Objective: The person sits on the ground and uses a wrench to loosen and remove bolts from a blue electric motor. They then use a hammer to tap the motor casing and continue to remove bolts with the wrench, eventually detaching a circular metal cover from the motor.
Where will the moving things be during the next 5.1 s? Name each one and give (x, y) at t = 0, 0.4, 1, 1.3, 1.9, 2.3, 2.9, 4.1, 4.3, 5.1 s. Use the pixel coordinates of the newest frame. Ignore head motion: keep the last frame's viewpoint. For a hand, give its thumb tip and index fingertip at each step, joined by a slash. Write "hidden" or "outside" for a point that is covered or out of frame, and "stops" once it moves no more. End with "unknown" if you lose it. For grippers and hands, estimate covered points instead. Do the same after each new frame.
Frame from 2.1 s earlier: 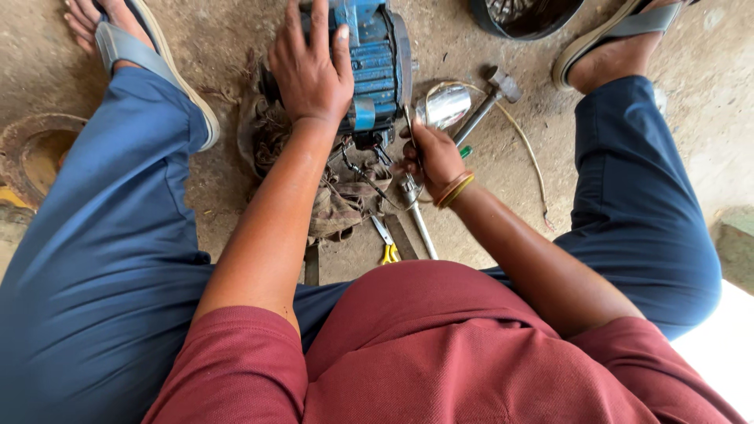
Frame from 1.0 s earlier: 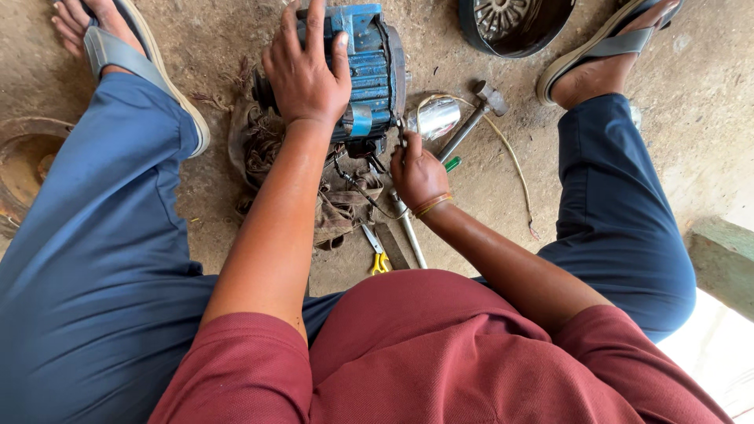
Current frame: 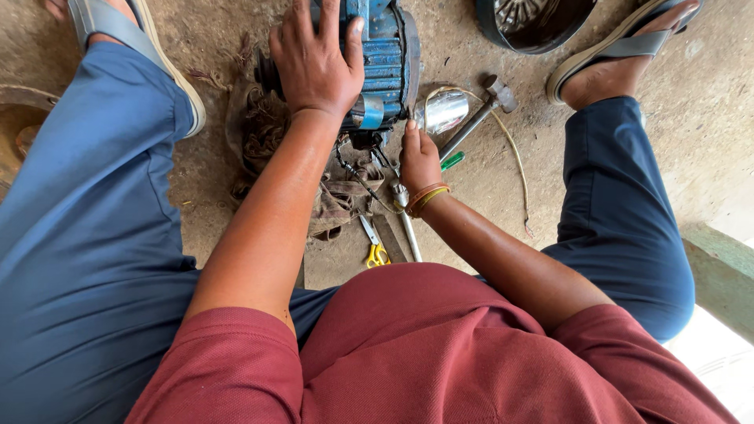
blue electric motor: (356, 66) (354, 62) (350, 62) (346, 75) (353, 109) (356, 97) (356, 103) stops
small steel wrench: (411, 125) (410, 124) (494, 174) (479, 150) (466, 148) (472, 148) (443, 102) (414, 59) hidden hidden
left hand: (355, 21)/outside (354, 23)/outside (382, 13)/outside (369, 37)/outside (376, 118)/(360, 65) (389, 108)/(388, 58) (371, 115)/(370, 46) (376, 119)/(376, 95) (376, 121)/(375, 96) (376, 129)/(380, 105)
right hand: (410, 111)/(399, 138) (414, 117)/(406, 145) (495, 179)/(486, 201) (481, 160)/(471, 177) (466, 159)/(465, 161) (470, 156)/(468, 150) (444, 112)/(449, 103) (412, 58)/(421, 61) (415, 50)/(421, 43) unknown

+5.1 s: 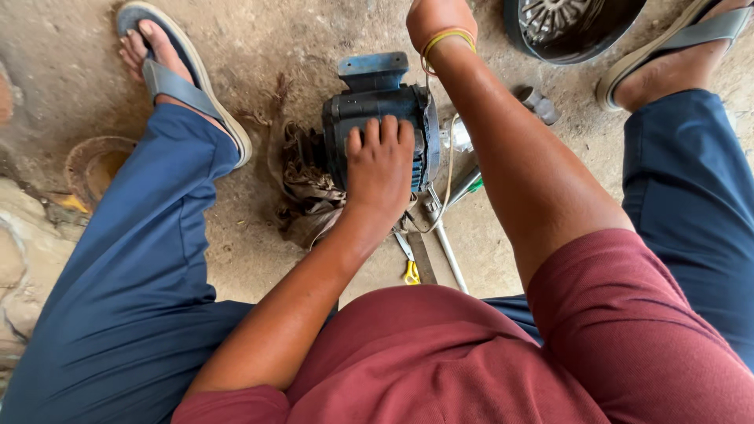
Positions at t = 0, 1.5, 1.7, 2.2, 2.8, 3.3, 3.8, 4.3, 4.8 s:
small steel wrench: hidden (424, 116) (416, 112) (439, 86) (463, 58) (427, 121) (414, 113) (417, 104) (435, 78)
left hand: (397, 154)/(400, 130) (404, 144)/(403, 120) (408, 142)/(404, 118) (403, 155)/(406, 131) (402, 144)/(404, 119) (407, 142)/(404, 115) (415, 142)/(409, 119) stops

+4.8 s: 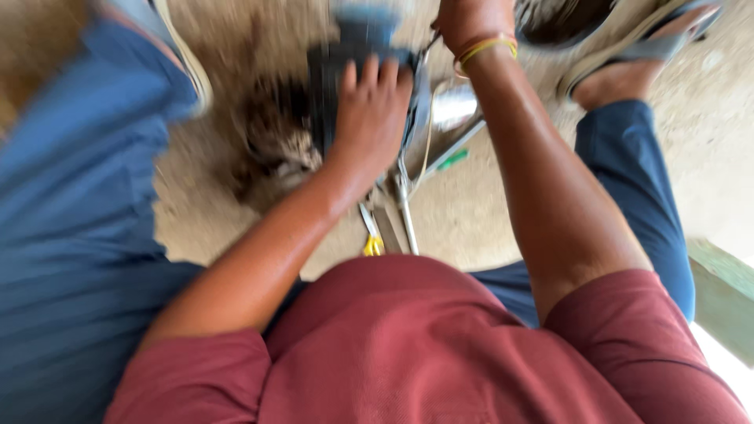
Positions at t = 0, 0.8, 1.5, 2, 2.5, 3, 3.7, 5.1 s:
blue electric motor: (365, 97) (348, 81) (324, 35) (309, 42) (310, 39) (319, 24) (310, 33) (297, 38)
small steel wrench: (431, 42) (479, 166) stops
metal-handled hammer: (469, 130) (469, 130) (469, 130) (486, 125) (496, 130) (607, 173) (468, 101) (439, 108)
left hand: (392, 108)/(399, 80) (381, 115)/(386, 28) (253, 21)/(247, 9) (260, 4)/(270, 55) (243, 11)/(251, 20) (256, 18)/(251, 10) (239, 21)/(242, 27) (221, 18)/(249, 56)
right hand: outside (473, 119)/(495, 103) (440, 124)/(443, 118) (460, 124)/(469, 141) (475, 122)/(486, 134) (651, 137)/(622, 150) (454, 108)/(440, 131) (423, 114)/(403, 122)

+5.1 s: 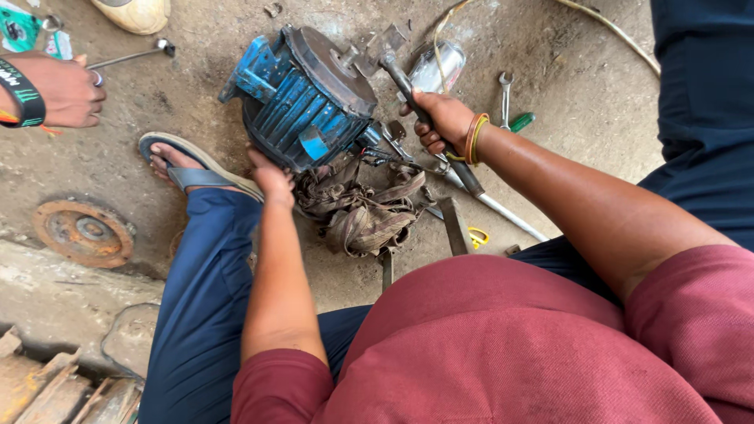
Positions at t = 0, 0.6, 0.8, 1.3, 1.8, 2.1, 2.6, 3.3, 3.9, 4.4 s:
blue electric motor: (306, 100) (306, 101) (307, 102) (305, 100) (305, 98) (305, 98) (306, 100) (306, 100) (314, 89) (323, 84)
metal-handled hammer: (404, 87) (400, 76) (424, 76) (439, 68) (443, 68) (443, 69) (444, 68) (446, 67) (452, 61) outside
left hand: (239, 140)/(276, 144) (241, 133)/(249, 122) (247, 119)/(276, 137) (234, 130)/(282, 142) (230, 136)/(254, 132) (259, 163)/(256, 141) (201, 144)/(243, 158) (203, 142)/(264, 167) (252, 133)/(266, 125) (253, 124)/(268, 122)
right hand: (413, 92)/(401, 113) (415, 76)/(414, 103) (428, 81)/(425, 105) (439, 65)/(431, 90) (443, 66)/(435, 92) (446, 71)/(440, 94) (447, 73)/(441, 95) (450, 70)/(446, 95) (456, 60)/(449, 88) outside

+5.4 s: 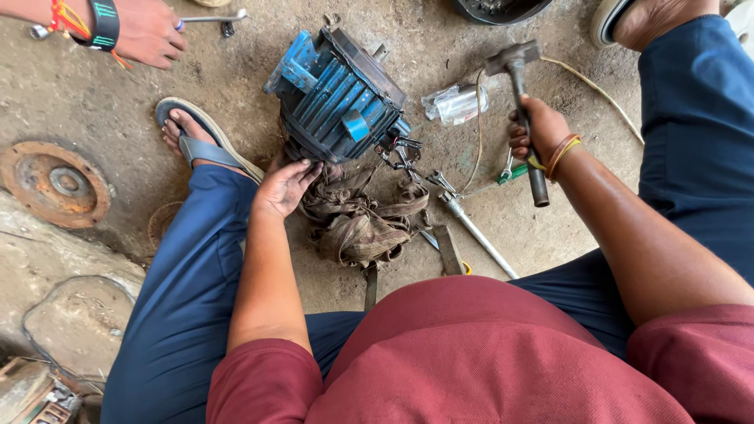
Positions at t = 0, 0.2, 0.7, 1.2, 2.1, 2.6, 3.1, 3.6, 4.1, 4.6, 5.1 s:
blue electric motor: (339, 97) (340, 99) (341, 97) (348, 111) (341, 101) (349, 91) (345, 95) (353, 97) (353, 100) (355, 100) (359, 97)
small steel wrench: (509, 163) (509, 163) (497, 139) (485, 120) (482, 118) (471, 109) (419, 60) (465, 20) (409, 11) (372, 24) (372, 27)
metal-handled hammer: (521, 97) (540, 102) (519, 123) stops
left hand: (304, 153)/(306, 141) (254, 141)/(296, 168) (298, 89)/(274, 96) (310, 91)/(279, 89) (312, 88)/(276, 92) (334, 50)/(282, 34) (345, 43)/(299, 31) (340, 47)/(316, 37) (342, 49)/(320, 37) (344, 47)/(323, 35) (348, 46)/(328, 33)
right hand: (519, 94)/(514, 115) (538, 88)/(525, 111) (503, 111)/(511, 113) (451, 178)/(452, 176) (456, 132)/(472, 134) (472, 118)/(465, 129) (418, 83)/(417, 95) (457, 48)/(445, 47) outside (370, 14)/(367, 10) (373, 20)/(374, 18)

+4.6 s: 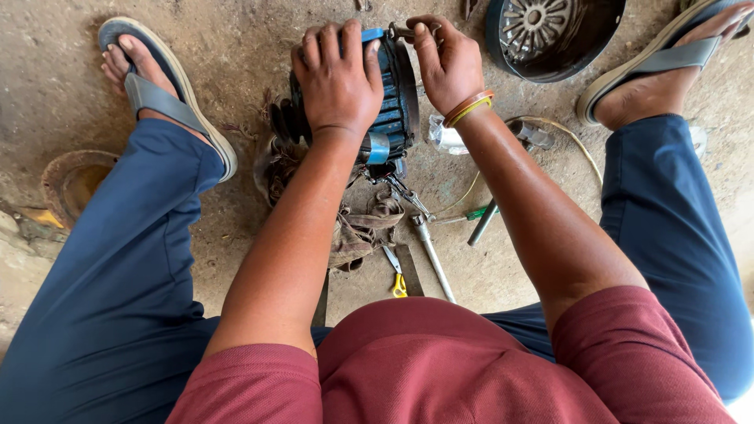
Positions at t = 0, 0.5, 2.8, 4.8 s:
small steel wrench: (409, 33) (396, 33) hidden (508, 202)
left hand: (374, 46)/(354, 24) (377, 45)/(360, 24) (375, 47)/(356, 21) (333, 34)/(310, 14)

